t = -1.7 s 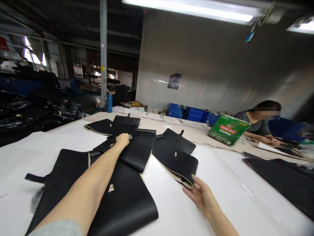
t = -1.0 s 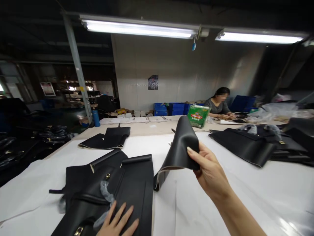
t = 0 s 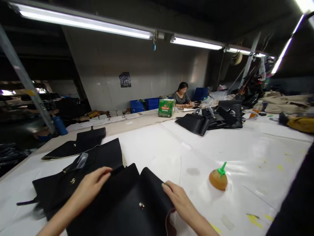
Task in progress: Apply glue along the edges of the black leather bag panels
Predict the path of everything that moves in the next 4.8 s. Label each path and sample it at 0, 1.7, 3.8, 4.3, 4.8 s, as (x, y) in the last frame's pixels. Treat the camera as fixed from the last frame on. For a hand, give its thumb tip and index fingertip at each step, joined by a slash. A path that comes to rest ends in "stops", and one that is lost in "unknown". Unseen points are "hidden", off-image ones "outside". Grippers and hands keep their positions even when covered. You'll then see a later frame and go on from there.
black leather bag body with gold clasp: (129, 205) (133, 222) (149, 191) stops
left hand: (114, 182)/(119, 177) (86, 212)/(91, 202) (146, 169)/(139, 161) unknown
right hand: (165, 184)/(168, 191) (177, 211)/(179, 205) (159, 231)/(158, 194) (223, 191)/(223, 203) (218, 176)/(226, 172)

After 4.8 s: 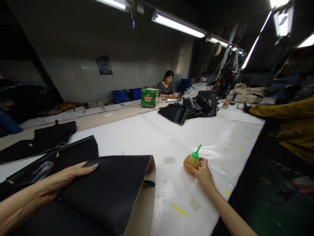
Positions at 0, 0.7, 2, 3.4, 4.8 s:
black leather bag body with gold clasp: (103, 195) (105, 195) (111, 192) (108, 193) (107, 194)
amber glue bottle with green nozzle: (192, 163) (185, 162) (174, 163) (174, 166) (175, 171)
left hand: (101, 168)/(103, 165) (106, 160)/(111, 160) (108, 158)/(112, 158) (109, 159)/(112, 158) (105, 164)/(109, 161)
right hand: (188, 163)/(197, 158) (181, 158)/(182, 153) (168, 160)/(170, 154) (170, 162)/(172, 157) (171, 165)/(173, 160)

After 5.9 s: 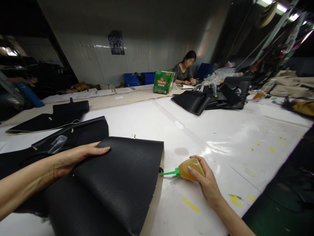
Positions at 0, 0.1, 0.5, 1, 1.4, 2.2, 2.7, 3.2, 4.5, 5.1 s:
black leather bag body with gold clasp: (110, 185) (110, 185) (109, 187) (109, 189) (104, 197) (110, 207) (110, 208) (110, 211) (106, 211) (105, 213)
amber glue bottle with green nozzle: (190, 169) (190, 167) (192, 168) (191, 173) (190, 181) (191, 184) (190, 196) (191, 199) outside (189, 228)
left hand: (111, 150)/(115, 146) (111, 151)/(115, 147) (110, 152)/(114, 148) (110, 152)/(114, 148) (106, 160)/(110, 152) (91, 197)/(98, 168) (107, 178)/(111, 165) (107, 176)/(111, 164) (95, 170)/(100, 159) (94, 171)/(99, 160)
right hand: (190, 165)/(191, 159) (191, 164)/(193, 157) (191, 165)/(194, 159) (191, 170)/(194, 163) (190, 177)/(191, 169) (190, 181)/(192, 171) (190, 193)/(191, 179) (190, 201)/(192, 187) outside/(187, 214) outside/(192, 210)

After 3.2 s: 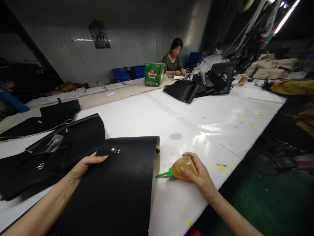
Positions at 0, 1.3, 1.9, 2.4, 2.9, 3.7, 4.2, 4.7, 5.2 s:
black leather bag body with gold clasp: (116, 187) (113, 189) (112, 191) (113, 189) (112, 189) (117, 180) (118, 179) (122, 174) (117, 170)
amber glue bottle with green nozzle: (184, 168) (182, 203) (184, 190) (182, 171) (180, 169) (176, 145) (178, 154) (187, 150) (197, 155)
left hand: (109, 160)/(111, 151) (97, 158)/(100, 148) (96, 159)/(99, 149) (96, 159)/(99, 150) (97, 159)/(100, 148) (105, 156)/(109, 146) (109, 148)/(113, 147) (117, 137)/(121, 133) (103, 149)/(108, 138)
right hand: (183, 169)/(185, 159) (181, 204)/(182, 181) (183, 195)/(185, 177) (181, 171)/(185, 159) (179, 168)/(182, 159) (176, 144)/(179, 138) (177, 150)/(177, 145) (185, 145)/(186, 143) (199, 151)/(198, 145)

